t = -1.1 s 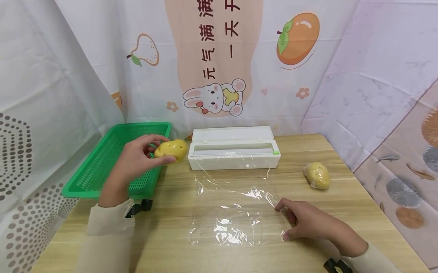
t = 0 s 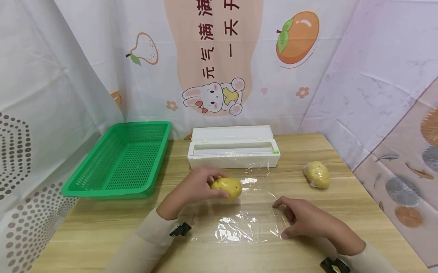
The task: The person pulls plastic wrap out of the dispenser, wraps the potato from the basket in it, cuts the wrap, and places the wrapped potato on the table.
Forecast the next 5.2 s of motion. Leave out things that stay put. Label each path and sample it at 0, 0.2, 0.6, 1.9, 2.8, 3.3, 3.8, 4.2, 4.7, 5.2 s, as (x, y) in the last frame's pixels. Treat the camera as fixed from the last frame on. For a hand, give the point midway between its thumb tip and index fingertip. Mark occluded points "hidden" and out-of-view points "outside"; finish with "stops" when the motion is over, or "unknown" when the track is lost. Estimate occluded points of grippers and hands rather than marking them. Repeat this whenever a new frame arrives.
yellow potato: (227, 188) (233, 195) (238, 200) (237, 202) stops
left hand: (227, 190) (233, 196) (239, 201) (237, 201) (224, 199) (195, 239) (190, 246) (189, 245) (189, 240) (189, 229)
right hand: (277, 224) (277, 224) (277, 224) (277, 224) (276, 224) (277, 217) (281, 224) (277, 240) (278, 234) (278, 222)

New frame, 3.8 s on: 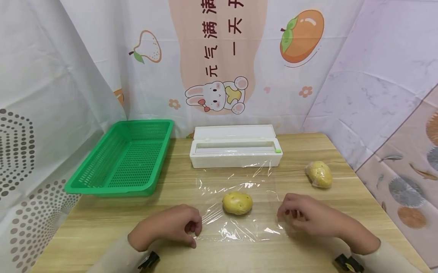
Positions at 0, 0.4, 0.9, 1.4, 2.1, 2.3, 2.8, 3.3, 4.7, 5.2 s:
clear plastic wrap sheet: (237, 212) (238, 212) (238, 208) (237, 202) (237, 197) (237, 196) stops
left hand: (192, 244) (191, 243) (191, 239) (191, 227) (193, 209) (193, 205) (195, 200) (199, 201) (194, 200) (199, 196)
right hand: (283, 224) (280, 240) (280, 234) (281, 222) (283, 209) (280, 206) (276, 203) (272, 204) (278, 204) (279, 200)

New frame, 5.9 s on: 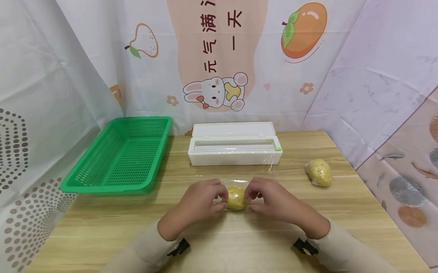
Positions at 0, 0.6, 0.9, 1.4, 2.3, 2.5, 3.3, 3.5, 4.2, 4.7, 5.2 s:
yellow potato: (236, 198) (236, 198) (236, 197) (235, 196) (234, 193) (234, 191) (234, 190) (234, 190) (235, 184) (234, 182) (234, 180)
clear plastic wrap sheet: (236, 190) (236, 190) (236, 189) (235, 189) (234, 187) (234, 185) (235, 184) (235, 184) (235, 181) (235, 179) (235, 177)
left hand: (224, 206) (226, 204) (226, 202) (226, 200) (225, 196) (226, 195) (227, 192) (227, 193) (223, 182) (221, 176) (221, 174)
right hand: (246, 206) (243, 206) (243, 204) (243, 202) (241, 196) (240, 195) (240, 190) (240, 190) (239, 183) (239, 181) (241, 176)

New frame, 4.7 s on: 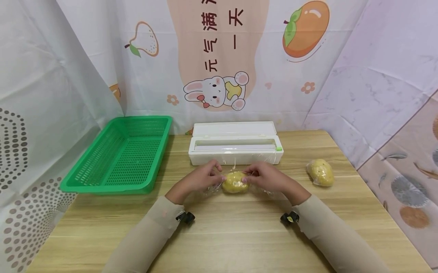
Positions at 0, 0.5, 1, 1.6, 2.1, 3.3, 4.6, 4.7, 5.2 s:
clear plastic wrap sheet: (235, 179) (236, 177) (235, 176) (237, 178) (242, 178) (260, 180) (266, 179) stops
left hand: (222, 176) (221, 174) (225, 175) (225, 177) (228, 178) (238, 179) (281, 149) stops
right hand: (240, 181) (242, 176) (240, 175) (241, 176) (251, 165) (273, 150) stops

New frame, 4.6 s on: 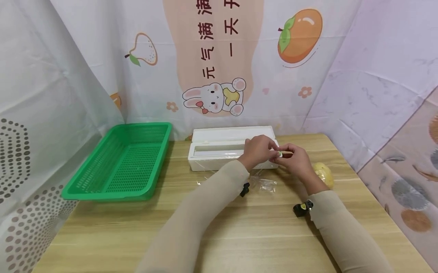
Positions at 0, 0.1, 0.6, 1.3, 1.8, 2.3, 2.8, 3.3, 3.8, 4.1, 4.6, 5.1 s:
left hand: (279, 153) (279, 154) (277, 155) (275, 155) (271, 156) (268, 157) (266, 156) (258, 157) (249, 157) (240, 157) (233, 157) (214, 158)

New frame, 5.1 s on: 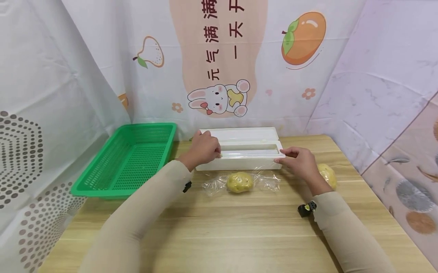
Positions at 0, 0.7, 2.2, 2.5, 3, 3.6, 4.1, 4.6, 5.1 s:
left hand: (218, 158) (198, 157) (208, 158) (207, 156) (208, 173) (210, 176) (219, 179) (219, 181) (225, 180)
right hand: (278, 157) (278, 157) (278, 156) (277, 155) (274, 161) (276, 170) (277, 178) (254, 171) (249, 179)

